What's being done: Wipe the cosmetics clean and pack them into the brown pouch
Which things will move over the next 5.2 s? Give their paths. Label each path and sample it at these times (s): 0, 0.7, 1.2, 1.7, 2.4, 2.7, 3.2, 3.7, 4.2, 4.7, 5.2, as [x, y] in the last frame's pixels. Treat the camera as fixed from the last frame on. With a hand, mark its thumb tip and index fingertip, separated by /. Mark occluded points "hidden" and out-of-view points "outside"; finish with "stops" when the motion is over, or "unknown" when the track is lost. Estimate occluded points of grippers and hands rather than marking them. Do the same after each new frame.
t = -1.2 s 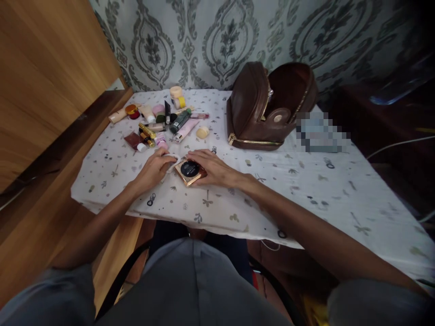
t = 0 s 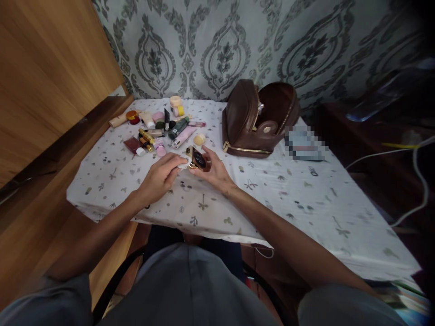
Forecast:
square rose-gold compact: [198, 160] [204, 165] [204, 160] [205, 163] [206, 168] [202, 168] [201, 165] [207, 162] [206, 168] [206, 162] [213, 152]
white wipe: [184, 163] [195, 147] [197, 140] [199, 142] [205, 154] [201, 146] [199, 141] [204, 154] [199, 146] [200, 143] [219, 162]
left hand: [180, 167]/[190, 165] [190, 150]/[199, 147] [192, 147]/[203, 146] [191, 148]/[205, 146] [195, 162]/[210, 160] [191, 152]/[207, 151] [194, 149]/[206, 146] [192, 161]/[207, 160] [193, 153]/[206, 150] [194, 150]/[207, 148] [213, 170]/[219, 167]
right hand: [189, 170]/[200, 145] [199, 159]/[194, 148] [195, 179]/[197, 144] [194, 186]/[193, 151] [192, 179]/[198, 156] [196, 184]/[197, 146] [195, 181]/[195, 150] [194, 175]/[200, 155] [200, 161]/[196, 149] [214, 142]/[195, 152] [223, 137]/[199, 154]

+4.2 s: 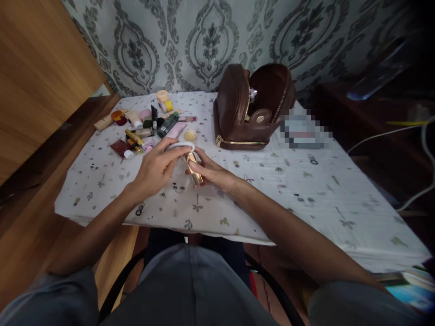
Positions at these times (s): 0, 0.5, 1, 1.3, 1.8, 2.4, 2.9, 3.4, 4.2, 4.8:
square rose-gold compact: [195, 168] [195, 162] [202, 150] [202, 151] [207, 149] [202, 157] [200, 161] [203, 153] [201, 162] [206, 149]
white wipe: [184, 146] [185, 142] [207, 161] [209, 171] [192, 166] [180, 144] [196, 141] [202, 167] [197, 145] [188, 169]
left hand: [177, 154]/[193, 149] [179, 151]/[194, 147] [201, 171]/[208, 166] [203, 180]/[210, 175] [188, 172]/[191, 171] [178, 156]/[184, 143] [189, 151]/[200, 142] [190, 174]/[206, 168] [191, 159]/[201, 147] [186, 166]/[191, 155]
right hand: [186, 162]/[184, 148] [201, 140]/[184, 151] [209, 133]/[186, 153] [215, 130]/[189, 144] [224, 129]/[192, 138] [218, 133]/[190, 148] [206, 137]/[189, 151] [217, 134]/[192, 144] [205, 140]/[187, 152] [210, 138]/[199, 145]

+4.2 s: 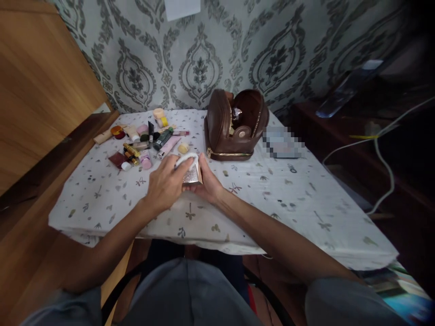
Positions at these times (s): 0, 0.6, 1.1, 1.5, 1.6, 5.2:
square rose-gold compact: [192, 173] [197, 162] [187, 177] [195, 171] [196, 170] hidden
white wipe: [188, 158] [180, 180] [176, 190] [171, 183] [172, 183] [183, 180]
left hand: [183, 171]/[192, 160] [178, 177]/[183, 167] [179, 168]/[181, 161] [188, 174]/[189, 164] [188, 174]/[189, 165] [190, 175]/[192, 176]
right hand: [196, 154]/[180, 164] [201, 152]/[191, 158] [188, 159]/[181, 169] [188, 160]/[183, 174] [188, 161]/[183, 173] [228, 124]/[221, 122]

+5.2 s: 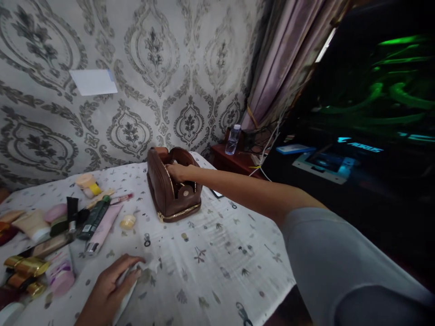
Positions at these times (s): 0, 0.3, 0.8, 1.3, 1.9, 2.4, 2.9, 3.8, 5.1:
white wipe: [131, 282] [129, 285] [127, 287] [129, 273] outside outside outside outside [106, 272]
dark red bottle with white cap: [5, 302] [5, 302] [5, 302] [5, 302] [5, 302] outside outside outside outside
beige foundation bottle with black cap: [49, 245] [49, 245] [49, 245] [49, 245] [49, 245] [49, 245] [49, 245] [49, 245] [121, 261]
left hand: [139, 268]/[144, 262] [139, 268]/[143, 263] [140, 266]/[143, 263] [137, 264]/[142, 262] outside outside outside [28, 320]/outside [99, 283]/[106, 266]
right hand: [170, 178]/[162, 177] [174, 186]/[166, 181] [168, 172]/[163, 169] [139, 249]/[153, 258] [84, 284]/[91, 296] [79, 295]/[87, 305] [83, 300]/[87, 315] [88, 319]/[81, 300] [111, 284]/[106, 263]

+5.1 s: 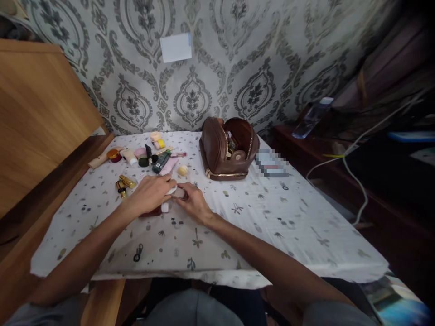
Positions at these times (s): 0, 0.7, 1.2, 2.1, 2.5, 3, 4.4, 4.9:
white wipe: [173, 190] [189, 189] [165, 199] [189, 179] [179, 185] [184, 180] [190, 190] [193, 188]
beige foundation bottle with black cap: [177, 192] [181, 182] [181, 183] [191, 187] [182, 198] [187, 186] [199, 183] [198, 184]
left hand: [170, 194]/[173, 187] [188, 195]/[191, 183] [170, 167]/[170, 177] [188, 188]/[192, 173] [183, 182]/[187, 174] [186, 181]/[188, 176] [190, 191]/[190, 195] [193, 195]/[192, 181]
right hand: [175, 198]/[172, 186] [188, 192]/[186, 186] [182, 194]/[183, 187] [185, 193]/[189, 190] [177, 206]/[181, 201] [179, 201]/[189, 174] [194, 180]/[196, 171] [202, 171]/[202, 179]

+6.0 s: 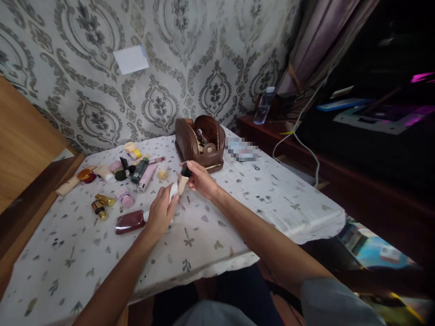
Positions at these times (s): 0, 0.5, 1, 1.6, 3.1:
white wipe: [173, 190] [186, 192] [186, 194] [169, 196] [174, 182]
beige foundation bottle with black cap: [184, 179] [185, 181] [183, 182] [180, 183] [180, 188]
left hand: [176, 195]/[176, 185] [182, 204]/[192, 189] [189, 205]/[187, 183] [176, 193]/[174, 183] [174, 196]/[173, 176]

